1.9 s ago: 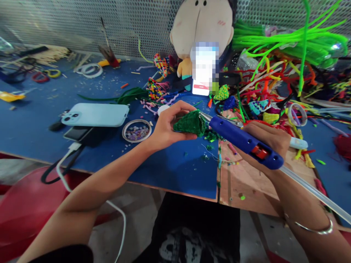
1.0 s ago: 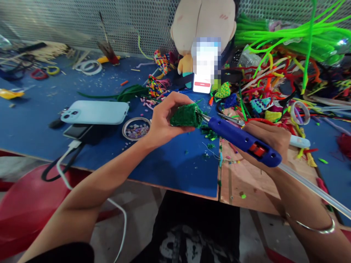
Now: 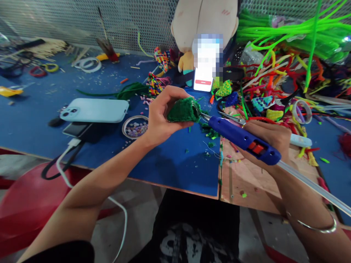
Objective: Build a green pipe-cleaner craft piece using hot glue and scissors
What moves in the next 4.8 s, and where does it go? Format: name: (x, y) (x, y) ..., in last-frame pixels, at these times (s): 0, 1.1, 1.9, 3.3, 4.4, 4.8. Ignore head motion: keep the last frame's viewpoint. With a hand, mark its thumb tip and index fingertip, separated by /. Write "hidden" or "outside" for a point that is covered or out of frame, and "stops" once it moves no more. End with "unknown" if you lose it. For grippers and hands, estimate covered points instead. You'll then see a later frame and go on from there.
dark green woven pipe-cleaner piece: (184, 110) (177, 100) (192, 117) (214, 133) (213, 136) (213, 136)
blue hot glue gun: (241, 138) (209, 133) (206, 147) stops
left hand: (197, 129)/(191, 99) (191, 115)/(173, 90) (206, 134)/(186, 106) (208, 136)/(208, 129) (210, 138)/(207, 133) (213, 145)/(210, 130)
right hand: (229, 142)/(243, 144) (224, 140)/(215, 126) (216, 134)/(217, 121) (212, 140)/(214, 128) (212, 138)/(210, 135) (213, 137)/(211, 135)

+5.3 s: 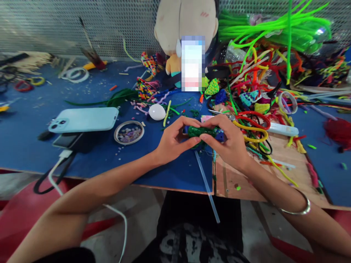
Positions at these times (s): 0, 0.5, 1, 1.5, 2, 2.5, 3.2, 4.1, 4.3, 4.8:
left hand: (201, 140)/(198, 128) (200, 138)/(199, 128) (199, 138)/(199, 130) (198, 137)/(199, 130) (199, 138)/(198, 131) (200, 142)/(206, 130) (199, 142)/(203, 129) stops
right hand: (200, 135)/(201, 129) (201, 136)/(200, 131) (200, 136)/(201, 134) (201, 137)/(204, 132) (203, 137)/(207, 136) stops

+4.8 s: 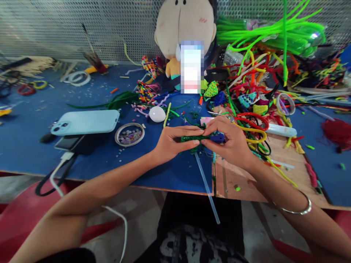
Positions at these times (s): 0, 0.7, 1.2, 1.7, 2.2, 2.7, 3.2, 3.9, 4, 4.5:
right hand: (203, 138)/(205, 138) (203, 138)/(205, 138) (203, 138)/(205, 138) (203, 137)/(206, 137) (203, 138)/(205, 137) (203, 137)/(205, 136) (204, 137)/(207, 135) (208, 139)/(211, 130) stops

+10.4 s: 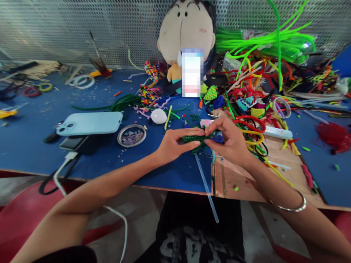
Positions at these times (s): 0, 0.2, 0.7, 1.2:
left hand: (201, 143)/(205, 134) (202, 144)/(206, 128) (206, 154)/(211, 138) (203, 147)/(207, 142)
right hand: (207, 140)/(210, 134) (208, 139)/(211, 133) (207, 142)/(206, 139) (207, 142)/(205, 140)

